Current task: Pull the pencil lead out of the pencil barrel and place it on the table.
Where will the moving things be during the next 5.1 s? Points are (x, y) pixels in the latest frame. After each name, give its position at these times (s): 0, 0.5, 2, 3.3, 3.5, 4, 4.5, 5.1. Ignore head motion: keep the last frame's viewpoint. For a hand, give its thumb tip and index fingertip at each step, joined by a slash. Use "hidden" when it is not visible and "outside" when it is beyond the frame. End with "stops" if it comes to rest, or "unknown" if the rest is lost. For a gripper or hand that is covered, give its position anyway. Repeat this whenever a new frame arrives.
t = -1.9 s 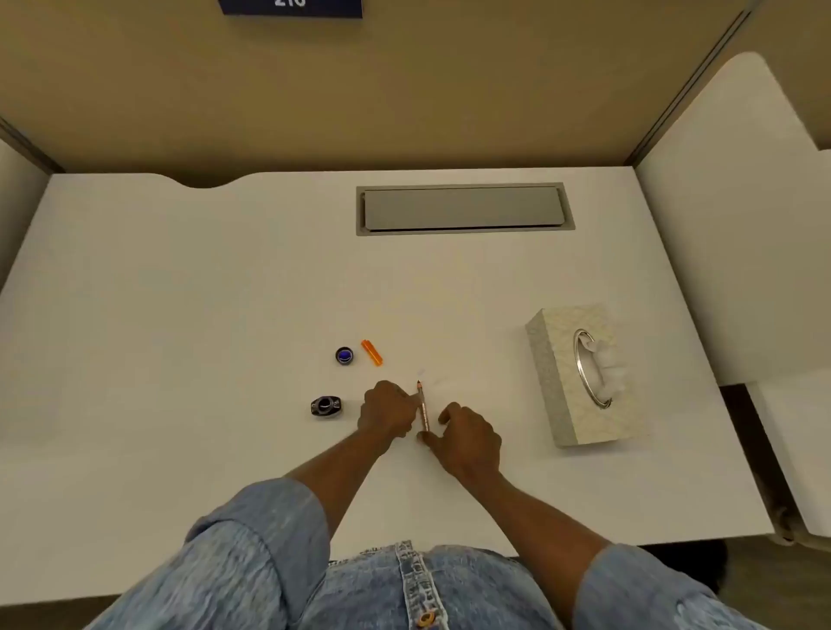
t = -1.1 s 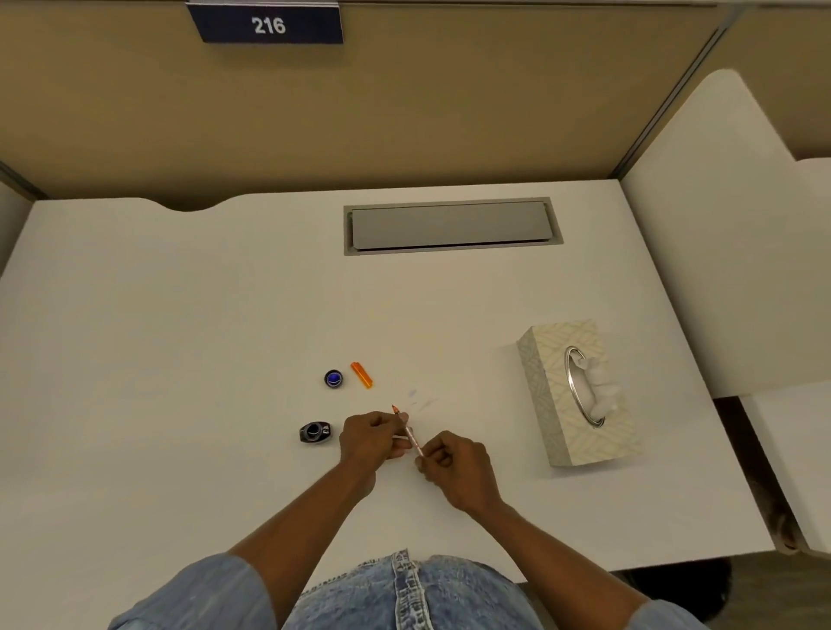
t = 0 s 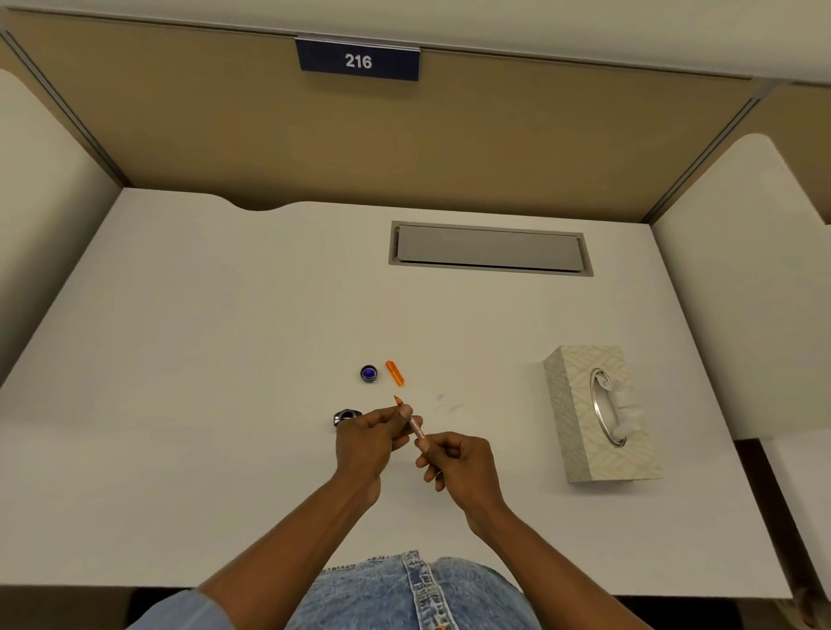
silver pen barrel: (425, 442) (417, 449) (415, 456) (419, 458) stops
right hand: (423, 439)/(418, 444) (417, 446)/(412, 451) (414, 451)/(408, 454) (415, 444)/(409, 449) (414, 447)/(406, 451) (406, 447)/(407, 453) stops

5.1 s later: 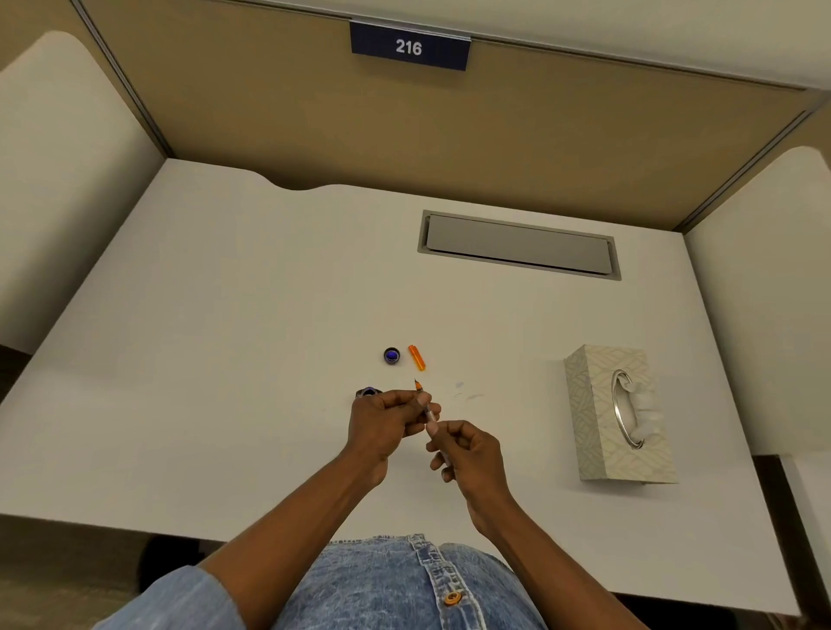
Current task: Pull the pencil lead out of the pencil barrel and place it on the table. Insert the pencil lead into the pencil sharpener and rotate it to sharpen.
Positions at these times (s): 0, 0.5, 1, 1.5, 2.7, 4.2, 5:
orange-tipped pen insert (pencil lead): (425, 400) (425, 401) (416, 401) (399, 404) (403, 430) (400, 424) (384, 405)
silver pen barrel: (440, 442) (440, 442) (442, 455) (456, 456) (456, 405) stops
left hand: (425, 394)/(427, 397) (425, 395)/(428, 398) (411, 384)/(414, 387) (393, 384)/(395, 387) (399, 408)/(400, 413) (391, 402)/(394, 409) (387, 390)/(398, 403)
right hand: (430, 421)/(428, 432) (431, 425)/(427, 435) (432, 440)/(433, 448) (453, 451)/(451, 453) (453, 406)/(464, 411) (430, 418)/(432, 415) (405, 412)/(407, 426)

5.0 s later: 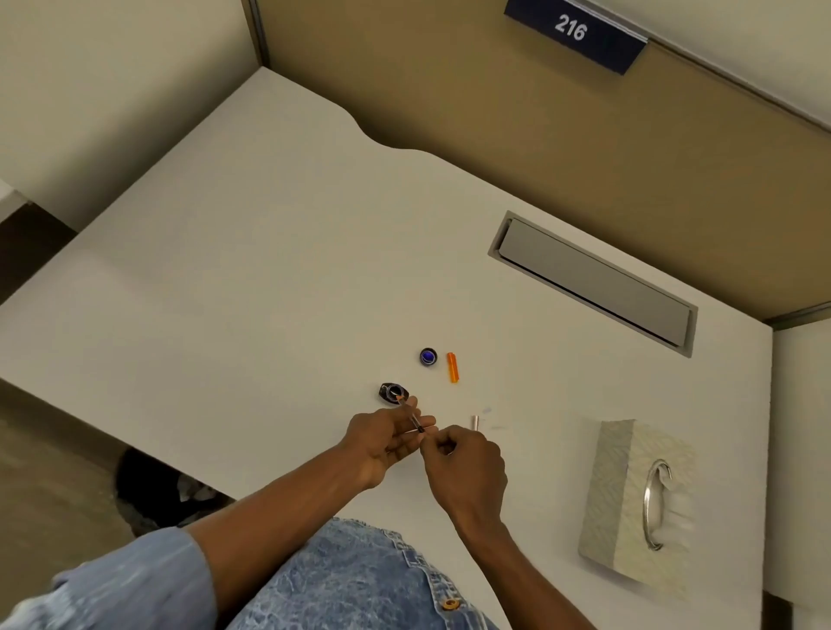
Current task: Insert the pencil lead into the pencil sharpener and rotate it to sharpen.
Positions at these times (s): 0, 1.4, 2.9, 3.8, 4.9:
right hand: (431, 431)/(428, 445) (412, 406)/(423, 416) (409, 423)/(419, 423) stops

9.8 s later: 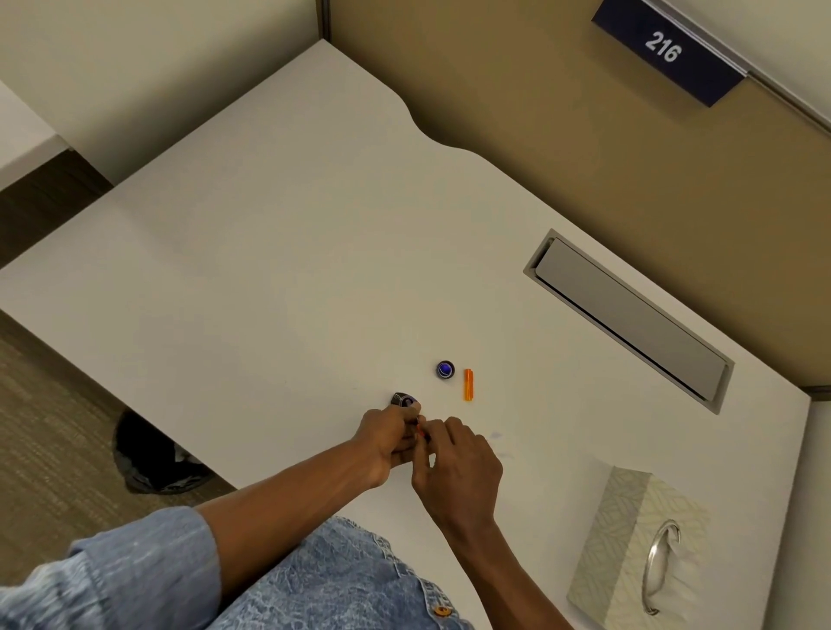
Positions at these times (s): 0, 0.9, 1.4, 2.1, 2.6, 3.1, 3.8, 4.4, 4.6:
left hand: (417, 412)/(426, 423) (417, 410)/(426, 422) (418, 411)/(427, 423) (418, 411)/(426, 422) (418, 411)/(426, 424) (417, 410)/(426, 423) (420, 411)/(427, 424) (379, 414)/(364, 422) (378, 452)/(360, 396)

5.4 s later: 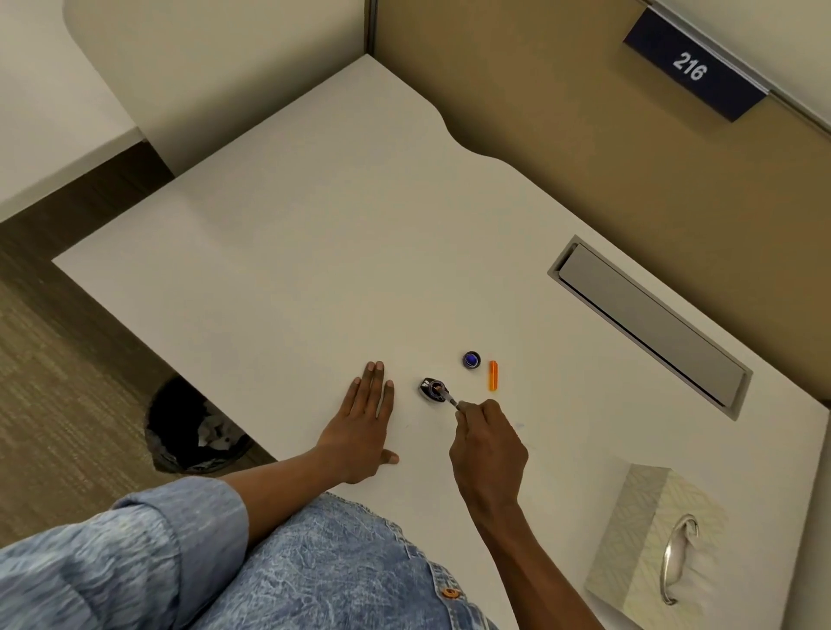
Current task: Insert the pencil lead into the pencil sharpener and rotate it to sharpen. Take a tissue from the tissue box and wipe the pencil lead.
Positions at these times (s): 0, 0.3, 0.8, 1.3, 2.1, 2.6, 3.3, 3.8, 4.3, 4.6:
orange-tipped pen insert (pencil lead): (453, 403) (455, 402) (457, 399) (452, 404) (463, 406) (495, 435) (561, 508) (604, 564) (678, 593) (680, 594)
left hand: (401, 450)/(386, 379) (401, 450)/(385, 378) (401, 450)/(385, 379) (401, 451)/(384, 379) (398, 448)/(387, 377) (451, 433)/(435, 436) (577, 518)/(564, 518) (617, 566)/(608, 565) (681, 592)/(664, 587) (671, 595)/(666, 588)
right hand: (466, 427)/(464, 419) (468, 425)/(466, 420) (467, 414)/(467, 411) (464, 421)/(463, 418) (478, 433)/(480, 426) (493, 474)/(490, 462) (556, 550)/(541, 530) (695, 598)/(732, 610) (688, 569)/(717, 574) (699, 566)/(708, 572)

